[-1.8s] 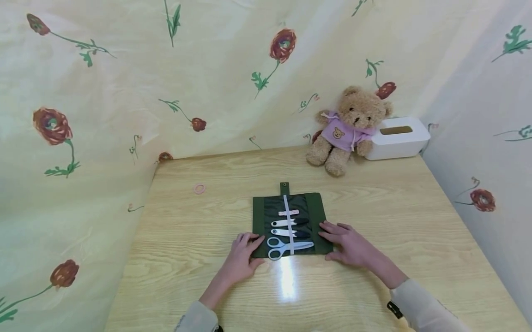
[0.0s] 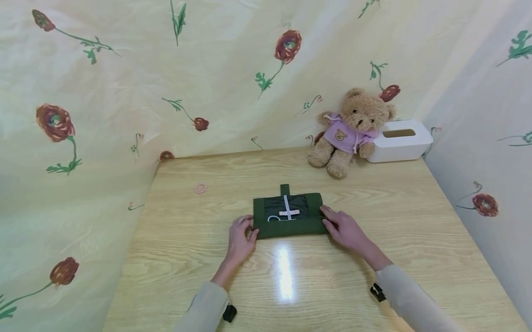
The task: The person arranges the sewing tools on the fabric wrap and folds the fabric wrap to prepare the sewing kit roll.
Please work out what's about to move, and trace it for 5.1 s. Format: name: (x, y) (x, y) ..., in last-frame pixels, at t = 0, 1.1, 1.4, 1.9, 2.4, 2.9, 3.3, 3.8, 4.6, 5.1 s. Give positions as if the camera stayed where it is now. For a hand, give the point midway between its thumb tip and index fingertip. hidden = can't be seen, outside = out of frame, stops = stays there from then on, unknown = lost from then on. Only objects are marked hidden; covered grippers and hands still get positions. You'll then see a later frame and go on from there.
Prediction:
left hand: (265, 230) (270, 222) (276, 226) (283, 230) (277, 227) (268, 219) (265, 213) (267, 208) (265, 205) (267, 200)
right hand: (331, 215) (327, 214) (320, 221) (318, 225) (321, 225) (328, 215) (332, 205) (331, 196) (329, 193) (327, 191)

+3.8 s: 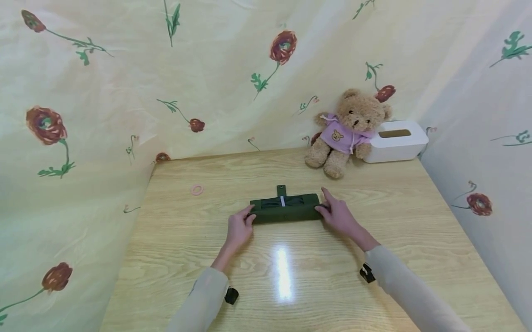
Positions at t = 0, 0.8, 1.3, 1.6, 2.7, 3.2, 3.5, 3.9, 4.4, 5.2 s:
dark green fabric sewing tool wrap: (286, 209) (285, 208) (286, 208) (286, 208) (288, 217) stops
left hand: (263, 209) (262, 206) (264, 201) (268, 206) (286, 221) (292, 224) stops
right hand: (328, 197) (326, 194) (324, 191) (321, 191) (322, 208) (324, 211) (314, 202) (302, 195) (300, 197) (297, 205)

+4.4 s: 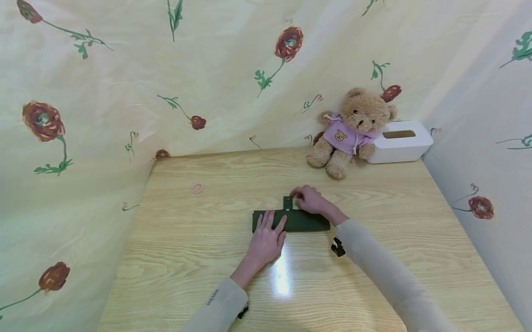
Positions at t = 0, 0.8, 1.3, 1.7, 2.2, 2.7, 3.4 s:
right hand: (302, 198) (300, 206) (299, 212) stops

